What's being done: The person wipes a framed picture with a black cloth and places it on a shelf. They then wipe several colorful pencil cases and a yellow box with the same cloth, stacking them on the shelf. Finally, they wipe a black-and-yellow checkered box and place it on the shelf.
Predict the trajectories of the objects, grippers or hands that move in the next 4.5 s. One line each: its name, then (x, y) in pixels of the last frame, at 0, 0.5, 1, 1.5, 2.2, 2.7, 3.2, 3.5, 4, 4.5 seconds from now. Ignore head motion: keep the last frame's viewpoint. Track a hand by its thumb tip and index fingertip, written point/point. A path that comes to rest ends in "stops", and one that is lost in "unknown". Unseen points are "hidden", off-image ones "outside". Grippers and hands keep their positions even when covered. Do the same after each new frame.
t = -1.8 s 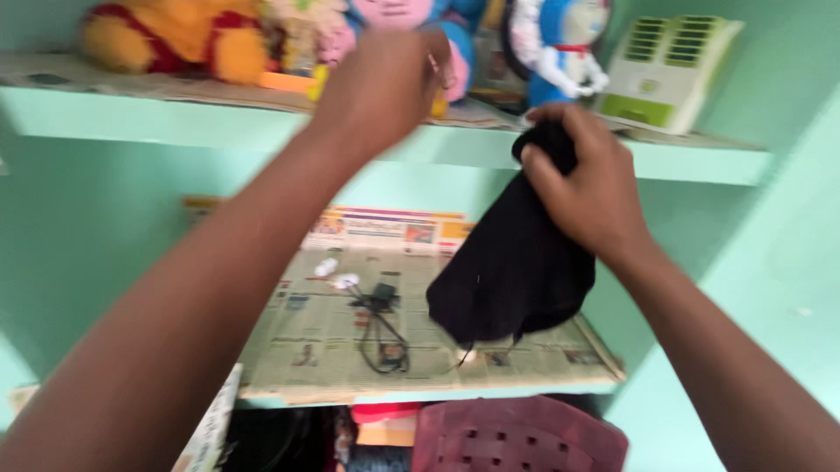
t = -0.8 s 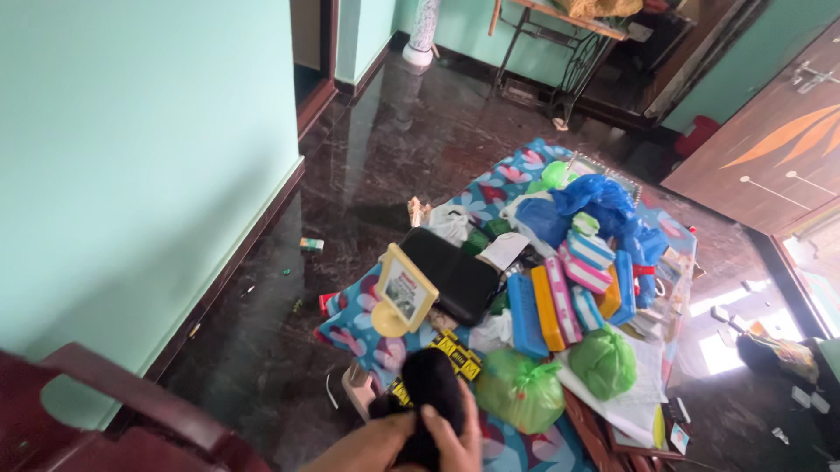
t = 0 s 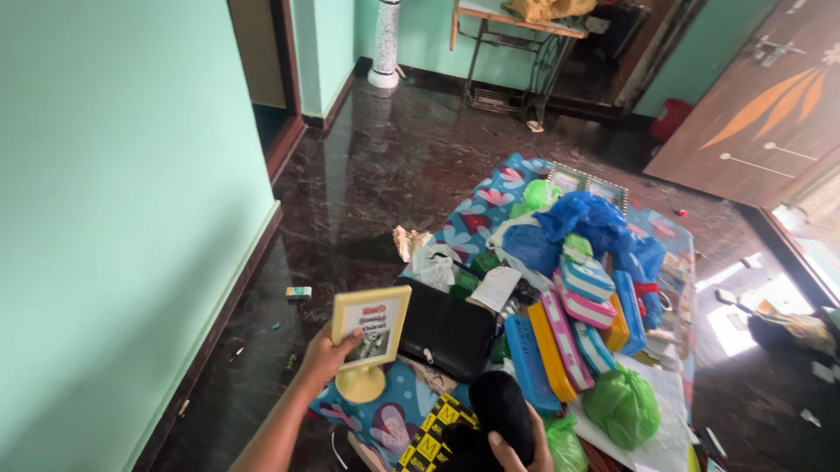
black cloth: (496, 420) (370, 317) (415, 392) (413, 460) outside outside outside outside outside outside
cream picture frame on a round stand: (369, 330) (342, 358) (354, 468) outside outside hidden hidden hidden hidden hidden
left hand: (361, 336)/(361, 324) (325, 350)/(348, 335) (331, 446)/(351, 418) outside outside unknown
right hand: (493, 433)/(517, 401) (361, 375)/(365, 308) outside/(371, 444) outside/(384, 425) outside outside outside outside outside outside

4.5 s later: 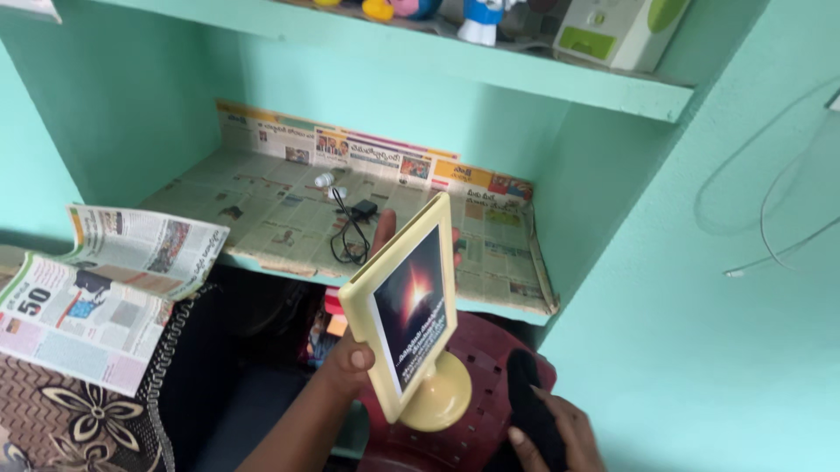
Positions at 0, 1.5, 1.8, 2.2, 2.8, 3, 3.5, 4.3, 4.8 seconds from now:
black cloth: (529, 413) (391, 344) (403, 337) (425, 389) (435, 348) (466, 376) (456, 365) (455, 272) (308, 124)
cream picture frame on a round stand: (409, 304) (407, 245) (383, 240) (361, 272) (353, 272) (376, 272) (404, 266) outside outside
left hand: (369, 354)/(387, 216) (397, 295)/(396, 283) (398, 299)/(397, 287) (406, 339)/(416, 315) (408, 341)/(409, 331) (414, 364)/(416, 350) (423, 336)/(438, 330) (313, 125)/(316, 151) outside
right hand: (513, 431)/(533, 386) (397, 346)/(396, 318) (389, 362)/(389, 335) (457, 327)/(456, 306) (418, 380)/(428, 345) (454, 352)/(450, 336) (446, 352)/(460, 322) (421, 231)/(451, 214) (247, 4)/outside

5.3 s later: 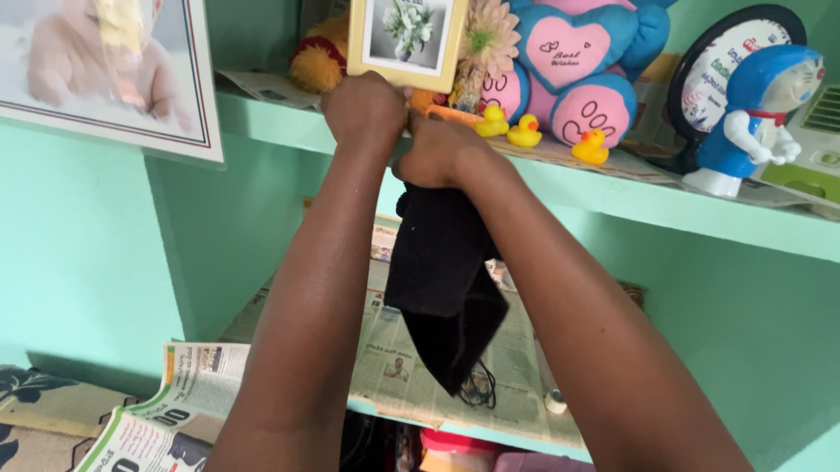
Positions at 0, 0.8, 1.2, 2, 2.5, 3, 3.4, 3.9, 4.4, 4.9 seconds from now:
black cloth: (444, 282) outside outside hidden hidden hidden hidden hidden hidden hidden
left hand: (404, 91)/(382, 103) outside outside unknown
right hand: (394, 169)/(405, 108) outside unknown

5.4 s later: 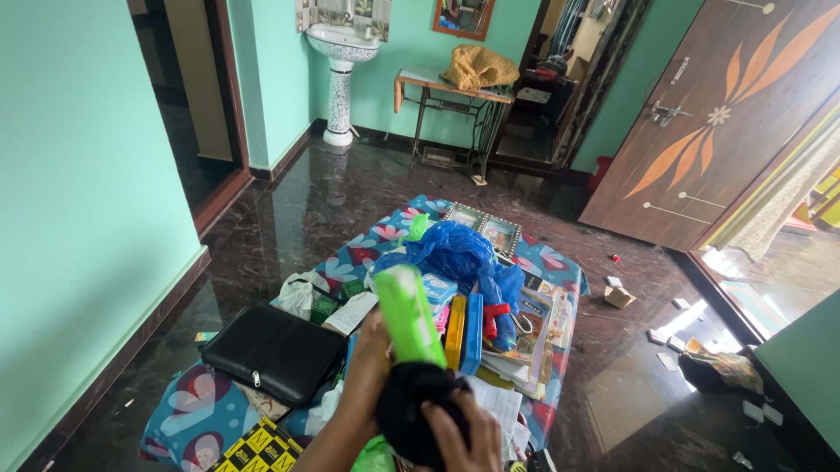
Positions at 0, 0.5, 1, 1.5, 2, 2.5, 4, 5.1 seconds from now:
black cloth: (420, 409) (525, 374) (505, 370) (430, 452) (491, 404) (432, 416) (451, 453) outside
green pencil case: (409, 321) (450, 377) (449, 435) (424, 358) (432, 384) (450, 346) (400, 358) (443, 412)
left hand: (376, 312)/(396, 309) (444, 376)/(448, 341) (454, 363)/(463, 343) (399, 338)/(416, 311) (398, 336)/(417, 311) (425, 381)/(443, 361) (398, 358)/(396, 331) (448, 463)/(431, 397)
right hand: (422, 451)/(434, 412) (490, 386)/(528, 358) (478, 390)/(506, 369) (436, 470)/(445, 454) (482, 424)/(509, 377) (420, 456)/(454, 400) outside/(469, 446) (429, 469)/(433, 442)

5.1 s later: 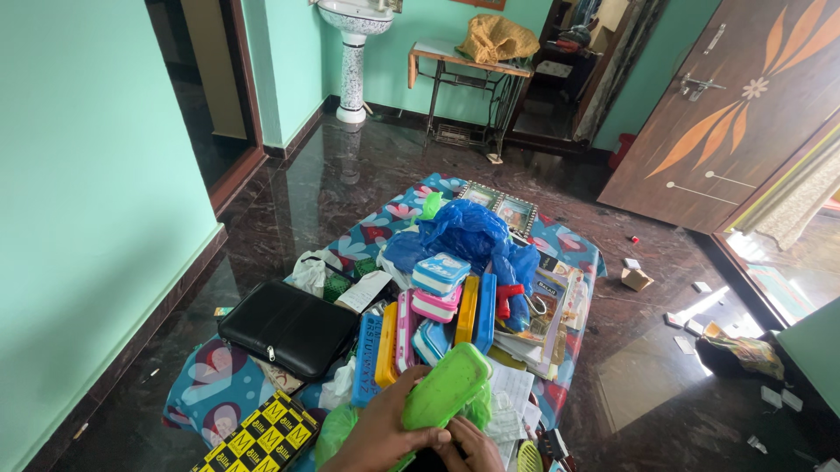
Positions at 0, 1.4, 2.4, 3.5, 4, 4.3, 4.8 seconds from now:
black cloth: (427, 463) (456, 452) (456, 452) outside (408, 413) (362, 398) (399, 420)
green pencil case: (446, 387) (458, 361) (510, 394) (613, 349) (632, 387) stops
translucent teal-blue pencil case: (432, 342) (432, 342) (432, 342) (432, 342) (417, 328) (400, 333) (344, 309)
left hand: (450, 435)/(434, 373) (451, 399)/(435, 338) (451, 444)/(440, 359) outside/(448, 438) (391, 429)/(387, 378) (373, 334)/(381, 345) (354, 301)/(380, 308)
right hand: (433, 442)/(436, 416) (448, 410)/(457, 407) (500, 403)/(503, 385) (522, 349)/(526, 340) (410, 358)/(425, 323) (395, 377)/(416, 346) (395, 441)/(419, 396)

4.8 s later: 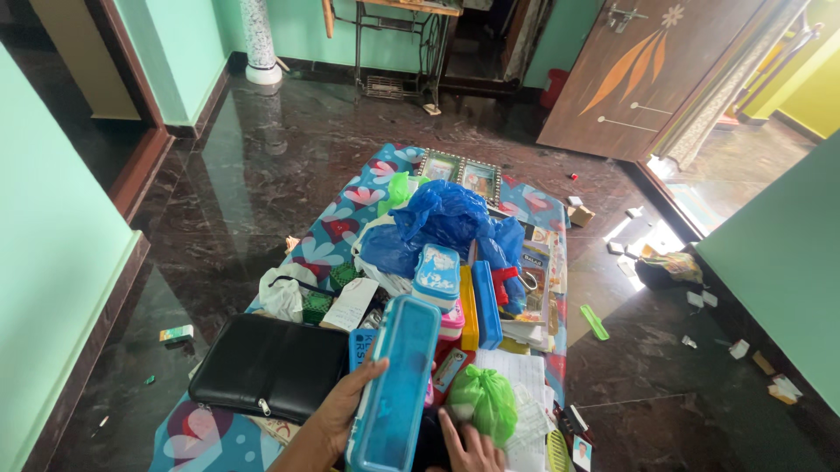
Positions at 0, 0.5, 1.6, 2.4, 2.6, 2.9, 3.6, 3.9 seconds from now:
black cloth: (434, 443) (379, 384) (523, 366) (463, 452) (524, 386) outside (552, 399) (512, 446)
translucent teal-blue pencil case: (395, 383) (400, 346) (470, 446) (482, 428) outside (420, 430) outside outside
left hand: (387, 352)/(411, 346) (373, 354)/(401, 355) (422, 389)/(456, 375) (451, 410)/(418, 365) (455, 410)/(435, 378) (356, 394)/(369, 376) (409, 424)/(427, 396) (410, 405)/(431, 394)
right hand: (434, 465)/(449, 412) (363, 416)/(392, 370) (546, 354)/(507, 331) (491, 451)/(509, 407) (529, 384)/(545, 343) outside (564, 357)/(564, 319) (490, 452)/(493, 421)

